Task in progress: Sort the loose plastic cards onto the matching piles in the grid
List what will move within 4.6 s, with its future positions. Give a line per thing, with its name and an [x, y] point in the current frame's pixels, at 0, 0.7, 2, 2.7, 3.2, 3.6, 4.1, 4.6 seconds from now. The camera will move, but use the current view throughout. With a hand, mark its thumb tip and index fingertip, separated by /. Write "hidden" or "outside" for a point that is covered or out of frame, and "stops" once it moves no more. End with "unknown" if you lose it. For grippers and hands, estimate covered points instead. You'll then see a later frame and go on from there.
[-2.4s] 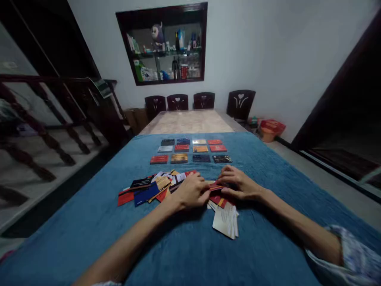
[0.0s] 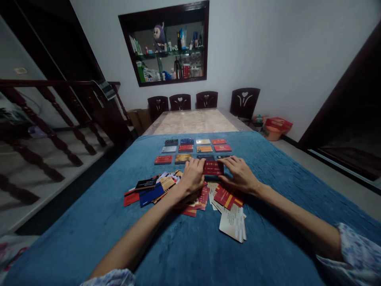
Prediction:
small stack of red cards: [213, 168] [187, 164] [164, 158] stops
small stack of red cards: [224, 198] [224, 198] [224, 198] [224, 198] [224, 198] [224, 198] [227, 197] [232, 196]
left hand: [201, 174]/[205, 161] [177, 172]/[183, 160] [156, 165]/[161, 161] [156, 165]/[162, 162] [156, 164]/[163, 153] [183, 169]/[190, 163] [227, 200]/[222, 193] [232, 205]/[229, 198]
right hand: [220, 174]/[216, 162] [193, 172]/[192, 160] [170, 164]/[171, 159] [172, 164]/[171, 160] [171, 163]/[171, 156] [196, 161]/[192, 158] [222, 178]/[217, 177] [229, 186]/[224, 184]

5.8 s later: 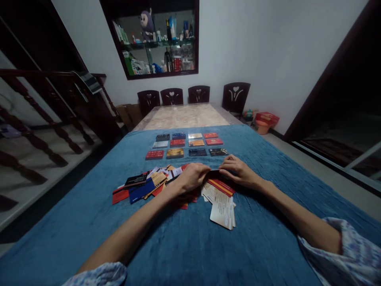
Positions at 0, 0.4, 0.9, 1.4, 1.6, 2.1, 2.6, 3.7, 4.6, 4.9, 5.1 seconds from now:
small stack of red cards: [214, 172] [211, 168] [210, 168] [210, 166] [211, 165] [211, 165] [210, 164] [192, 160] [159, 154] [155, 154] [153, 154]
right hand: [220, 172]/[216, 174] [219, 167]/[214, 164] [220, 167]/[212, 162] [219, 169]/[210, 159] [218, 169]/[211, 158] [217, 170]/[212, 157] [216, 169]/[211, 156] [198, 167]/[196, 155] [166, 161]/[167, 152] [162, 160]/[163, 152] [160, 160]/[162, 153]

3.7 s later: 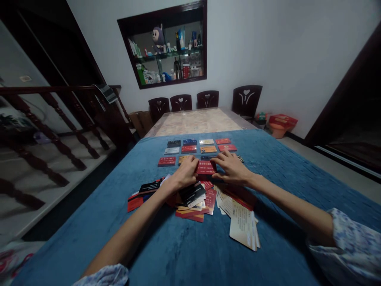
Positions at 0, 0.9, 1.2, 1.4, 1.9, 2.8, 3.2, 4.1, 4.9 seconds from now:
small stack of red cards: [206, 168] [172, 160] [167, 160] stops
left hand: [194, 175]/[201, 168] [163, 167]/[170, 161] [160, 165]/[166, 160] [159, 166]/[164, 161] [161, 168]/[165, 163] [158, 169]/[166, 158] [160, 165]/[165, 154] [200, 179]/[208, 175] [227, 191]/[229, 190]
right hand: [212, 175]/[209, 162] [179, 167]/[179, 158] [174, 166]/[175, 158] [172, 166]/[174, 159] [174, 168]/[175, 162] [174, 167]/[175, 160] [179, 160]/[178, 154] [237, 183]/[234, 182] [242, 185]/[235, 183]

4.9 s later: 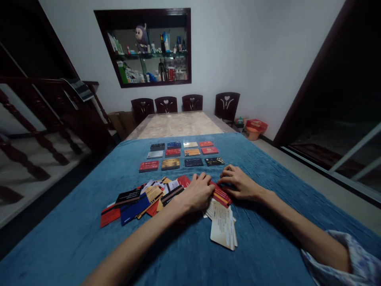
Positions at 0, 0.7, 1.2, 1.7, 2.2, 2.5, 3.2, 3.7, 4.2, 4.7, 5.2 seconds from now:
small stack of red cards: [221, 195] [220, 196] [220, 194] [218, 193] [215, 183] [214, 179] [213, 176] [212, 176] [212, 174] [198, 172] [170, 167]
left hand: [209, 194]/[212, 193] [226, 204]/[213, 193] [225, 202]/[213, 193] [223, 199]/[213, 190] [210, 190]/[211, 185] [204, 181]/[207, 183] [197, 181]/[206, 174] [197, 178]/[205, 173] [199, 180]/[203, 170] [187, 178]/[192, 167] [163, 175]/[167, 163]
right hand: [223, 187]/[217, 186] [223, 189]/[220, 190] [223, 189]/[221, 189] [226, 194]/[216, 192] [223, 181]/[220, 184] [224, 180]/[220, 180] [223, 180]/[213, 171] [221, 181]/[213, 170] [219, 178]/[213, 167] [207, 177]/[202, 165] [181, 173]/[177, 160]

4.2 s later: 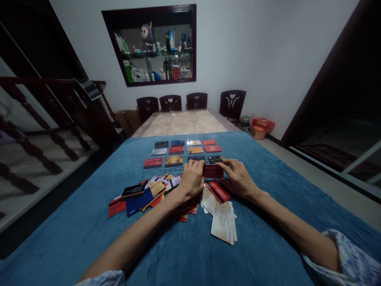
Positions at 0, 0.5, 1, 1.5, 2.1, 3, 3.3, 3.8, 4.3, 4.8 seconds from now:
small stack of red cards: [213, 171] [199, 169] [172, 163] [154, 160] [150, 161] stops
left hand: [201, 177]/[205, 167] [189, 175]/[194, 164] [165, 171]/[170, 160] [149, 166]/[155, 158] [146, 168]/[152, 162] [147, 169]/[152, 163] [148, 169]/[153, 162] [146, 169]/[152, 159] [152, 159]/[156, 154] [169, 165]/[176, 161]
right hand: [221, 176]/[215, 164] [208, 174]/[204, 162] [184, 170]/[179, 157] [165, 166]/[164, 156] [159, 167]/[161, 160] [160, 168]/[161, 164] [160, 168]/[161, 164] [161, 163]/[160, 156] [178, 154]/[179, 155] [201, 163]/[201, 164]

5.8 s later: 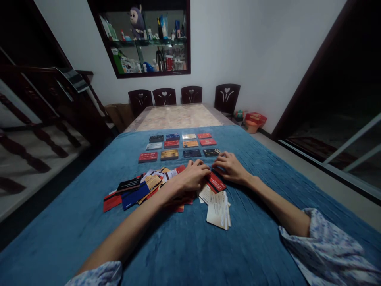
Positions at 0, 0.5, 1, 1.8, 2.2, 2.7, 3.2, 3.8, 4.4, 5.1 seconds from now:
red card with black stripe: [216, 183] [216, 183] [212, 177] [208, 171] [208, 171] [207, 169] [207, 169] [207, 169] hidden hidden
bunch of cream-backed cards: [218, 211] [218, 211] [218, 211] [220, 201] [211, 181] [209, 179] [210, 178] [209, 177] [205, 168] [204, 166]
left hand: [199, 182]/[210, 178] [200, 185]/[215, 180] [202, 180]/[208, 177] [213, 213]/[228, 205] [199, 185]/[210, 185] [199, 180]/[202, 180] [206, 189]/[201, 185] [203, 181]/[200, 185] [196, 168]/[201, 172] [195, 167]/[200, 169]
right hand: [215, 169]/[211, 169] [215, 170]/[212, 170] [212, 178]/[210, 175] [215, 172]/[212, 171] [215, 171]/[211, 171] [215, 174]/[210, 169] [214, 184]/[208, 173] [214, 176]/[209, 174] [214, 167]/[208, 165] [215, 167]/[206, 162]

